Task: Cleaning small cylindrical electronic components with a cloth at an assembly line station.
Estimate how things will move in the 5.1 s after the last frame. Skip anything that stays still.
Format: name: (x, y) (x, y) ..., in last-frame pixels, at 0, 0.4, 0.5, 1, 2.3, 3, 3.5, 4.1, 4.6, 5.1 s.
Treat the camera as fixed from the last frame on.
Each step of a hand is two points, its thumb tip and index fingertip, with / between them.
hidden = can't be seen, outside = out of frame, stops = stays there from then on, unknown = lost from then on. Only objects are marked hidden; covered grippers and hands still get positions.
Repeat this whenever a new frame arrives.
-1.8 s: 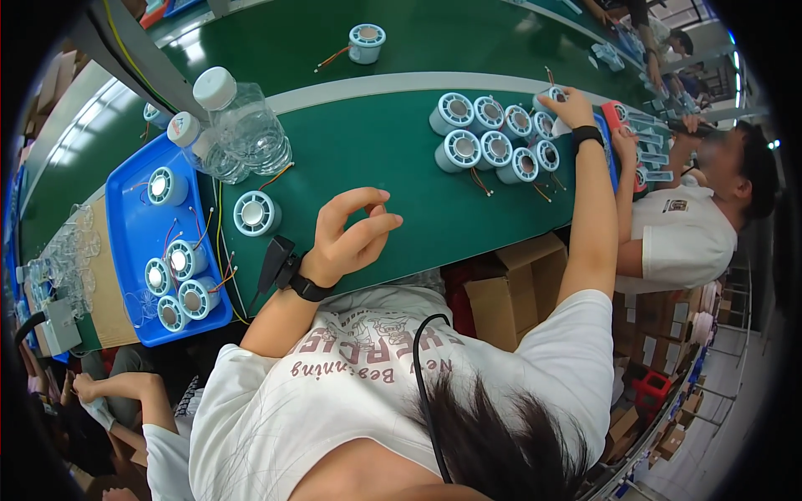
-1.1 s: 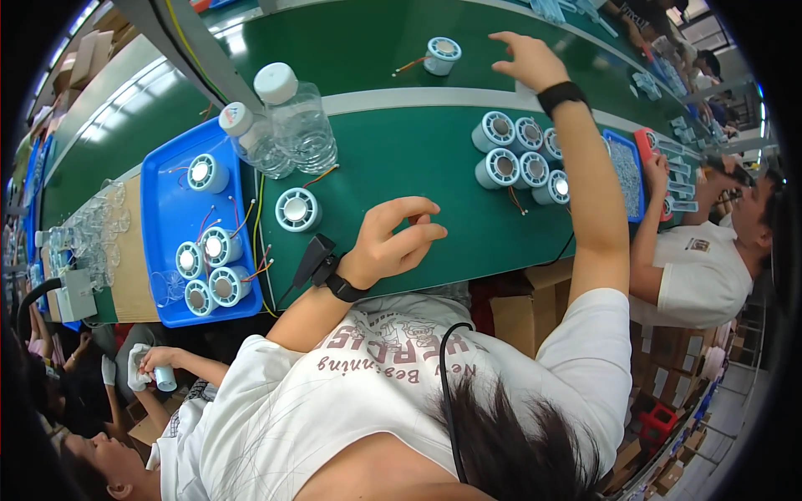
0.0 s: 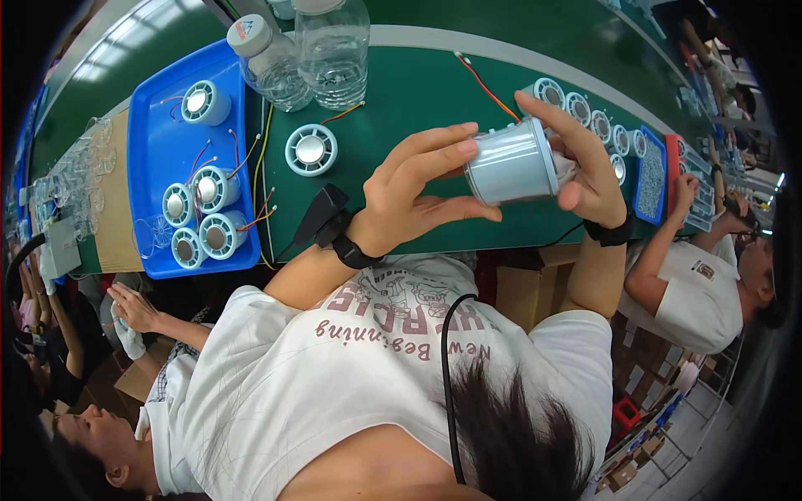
light blue cylindrical fan unit: (511, 163) (503, 174) (504, 172) (488, 180) hidden (635, 166) stops
light blue cylindrical fan unit: hidden hidden hidden hidden outside (458, 32) (516, 161) (510, 173) (524, 179) (643, 202)
small white cloth: (564, 168) (545, 205) (542, 206) (518, 223) (604, 103) (507, 46) (547, 208) (532, 207) (540, 233) (550, 195)
left hand: (490, 214)/(477, 148) (486, 247)/(467, 142) (492, 251)/(474, 133) (472, 204)/(486, 127) (471, 200)/(483, 191) (462, 156)/(438, 110) (496, 205)/(486, 136) (489, 175)/(493, 170) (468, 144)/(485, 166) (472, 146)/(488, 146)
right hand: (573, 195)/(520, 101) (537, 154)/(508, 140) (536, 137)/(509, 140) (542, 180)/(501, 143) (609, 43)/(616, 34) (485, 63)/(463, 1) (532, 219)/(542, 126) (530, 200)/(518, 143) (547, 192)/(540, 161) (654, 197)/(643, 209)

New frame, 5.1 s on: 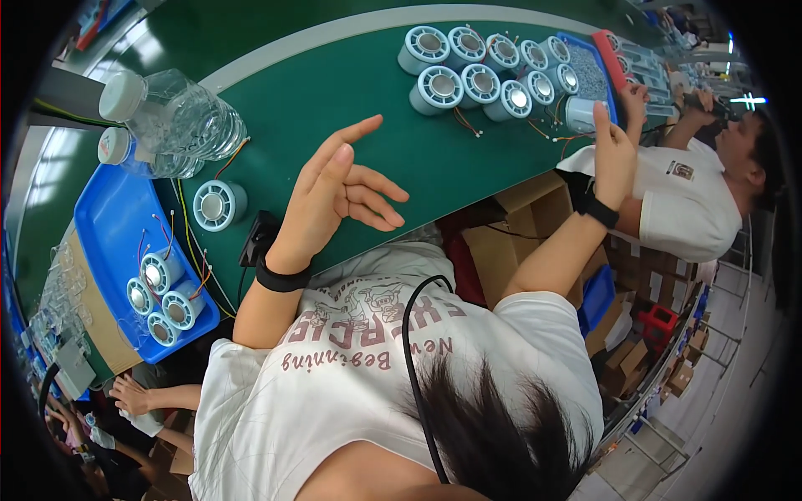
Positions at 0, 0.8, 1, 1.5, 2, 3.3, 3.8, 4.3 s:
light blue cylindrical fan unit: hidden (123, 98) (123, 98) (177, 66) (348, 86) (398, 172) (374, 131) (437, 27)
small white cloth: (453, 151) (438, 77) (304, 41) (362, 72) (436, 121) (462, 193) (419, 190) (444, 69)
left hand: (344, 139)/(378, 125) (388, 177)/(390, 148) (393, 199)/(411, 184) (403, 222)/(419, 207) (381, 170)/(346, 136) (356, 181)/(393, 140) (354, 162)/(329, 113) (364, 179)/(321, 125)
right hand: (596, 105)/(592, 122) (435, 4)/outside (233, 2)/outside (205, 61)/(165, 61) (387, 123)/(375, 38) (443, 178)/(411, 130) (368, 168)/(391, 97) (434, 44)/(472, 7)

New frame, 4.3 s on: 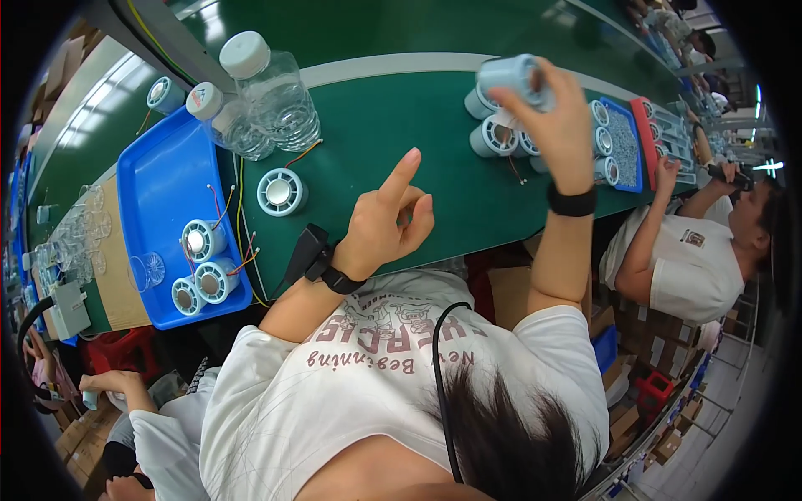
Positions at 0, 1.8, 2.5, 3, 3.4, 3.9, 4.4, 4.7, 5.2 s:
light blue cylindrical fan unit: (511, 81) (577, 135) stops
light blue cylindrical fan unit: (282, 192) (281, 190) (459, 153) (491, 176) (484, 185) (494, 204) (494, 202) (500, 216) (502, 208)
small white cloth: (508, 119) (435, 220) (482, 177) (483, 198) (484, 211) (510, 217) (493, 226) (499, 242) (510, 235)
left hand: (427, 201)/(408, 143) (304, 194)/(260, 164) (471, 175)/(456, 117) (512, 209)/(500, 137) (485, 167)/(485, 166) (509, 193)/(502, 194) (509, 202)/(503, 197) (519, 221)/(505, 201) (521, 211)/(497, 201)
right hand: (504, 96)/(539, 68) (451, 213)/(445, 197) (477, 178)/(483, 164) (500, 208)/(508, 199) (485, 217)/(497, 204) (498, 230)/(505, 218) (494, 237)/(501, 231) (499, 238)/(508, 220) (502, 225)/(503, 212)

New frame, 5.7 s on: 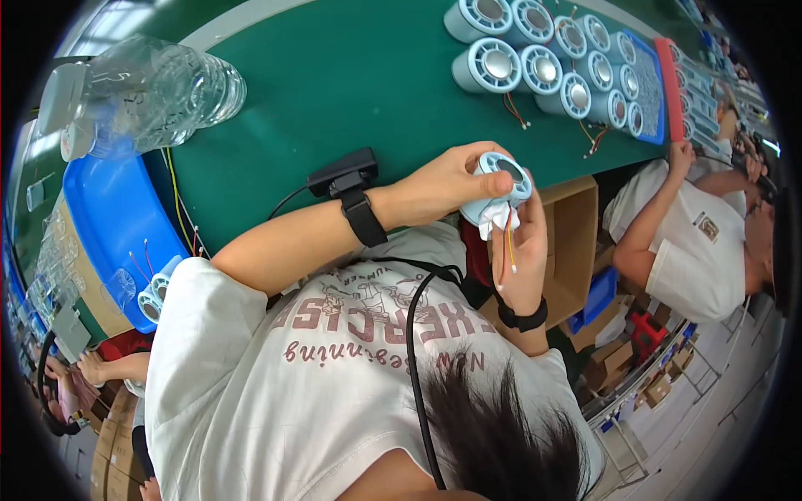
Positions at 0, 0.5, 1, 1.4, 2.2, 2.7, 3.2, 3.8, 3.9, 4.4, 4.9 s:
light blue cylindrical fan unit: (497, 188) (504, 208) (500, 196) (541, 271) (467, 198) (463, 182) (472, 180) (469, 180) (465, 182) (459, 186) (469, 222)
small white cloth: (497, 217) (501, 241) (504, 232) (537, 293) (475, 197) (478, 188) (482, 179) (479, 180) (477, 181) (470, 185) (505, 215)
left hand: (510, 179)/(515, 172) (533, 228)/(516, 206) (536, 208)/(518, 198) (554, 291)/(540, 258) (489, 186)/(480, 182) (484, 167)/(482, 174) (485, 160)/(486, 167) (479, 155)/(479, 156) (479, 157)/(479, 157) (474, 162)/(475, 165) (479, 164)/(480, 169)
right hand: (498, 214)/(514, 173) (500, 236)/(503, 209) (511, 227)/(511, 200) (533, 285)/(541, 260) (474, 194)/(462, 188) (470, 171)/(459, 170) (483, 182)/(482, 177) (477, 183)/(482, 182) (471, 183)/(477, 181) (469, 181)/(463, 178) (466, 174)/(457, 171)

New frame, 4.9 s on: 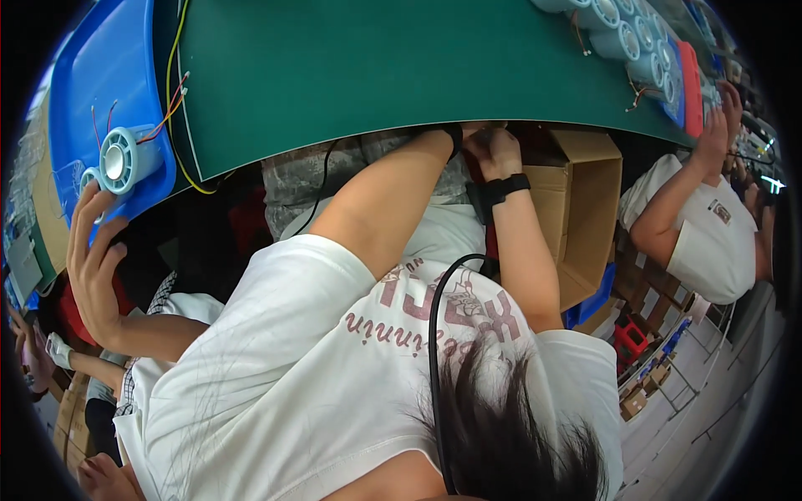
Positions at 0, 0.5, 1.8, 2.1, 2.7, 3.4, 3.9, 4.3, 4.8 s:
light blue cylindrical fan unit: (503, 165) (536, 213) (565, 61) (590, 90) (456, 25) outside outside outside outside
clear plastic cup-shaped cover: hidden hidden hidden hidden hidden outside (250, 13) (228, 2) outside
small white cloth: (541, 161) (601, 201) hidden hidden hidden outside outside hidden hidden
left hand: (509, 111)/(507, 121) (548, 252)/(546, 204) (578, 137)/(588, 19) (602, 184)/(614, 38) (516, 147)/outside (435, 19)/outside (330, 39)/outside (274, 21)/(194, 2) (282, 34)/outside
right hand: (492, 122)/(482, 120) (599, 193)/(592, 177) unknown

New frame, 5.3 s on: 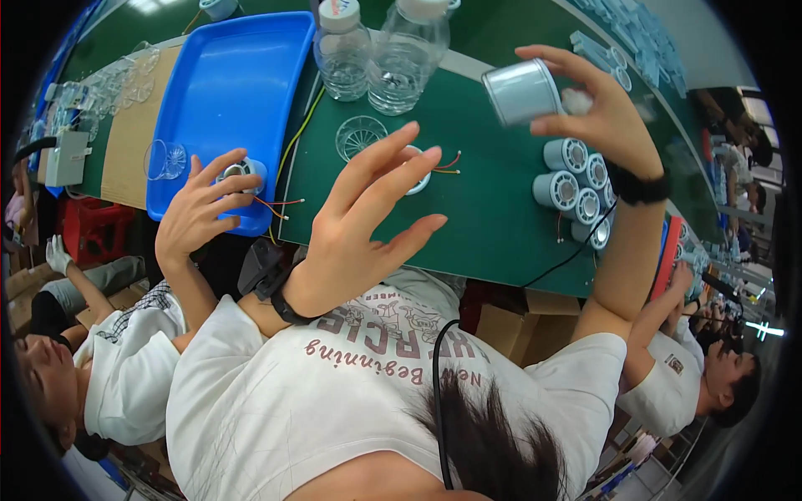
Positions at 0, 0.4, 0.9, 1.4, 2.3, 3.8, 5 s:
light blue cylindrical fan unit: (523, 91) (530, 228) (529, 222) (656, 205) (643, 211) stops
light blue cylindrical fan unit: hidden hidden hidden (538, 56) (537, 50) (635, 229) (623, 248)
clear plastic cup-shaped cover: (361, 139) (361, 139) (361, 139) (361, 139) (361, 139) (361, 139) (302, 162)
small white cloth: (576, 101) (589, 250) (583, 253) hidden hidden hidden (514, 162)
left hand: (435, 221)/(433, 149) (509, 256)/(520, 203) (502, 256)/(527, 194) (415, 181)/(423, 148) (369, 188)/(378, 166) (344, 174)/(326, 109) (333, 175)/(302, 117)
right hand: (534, 126)/(523, 56) (578, 260)/(554, 190) (542, 271)/(562, 185) (651, 219)/(663, 188) (540, 64)/(529, 26) (627, 223)/(639, 234) (509, 172)/(507, 143)

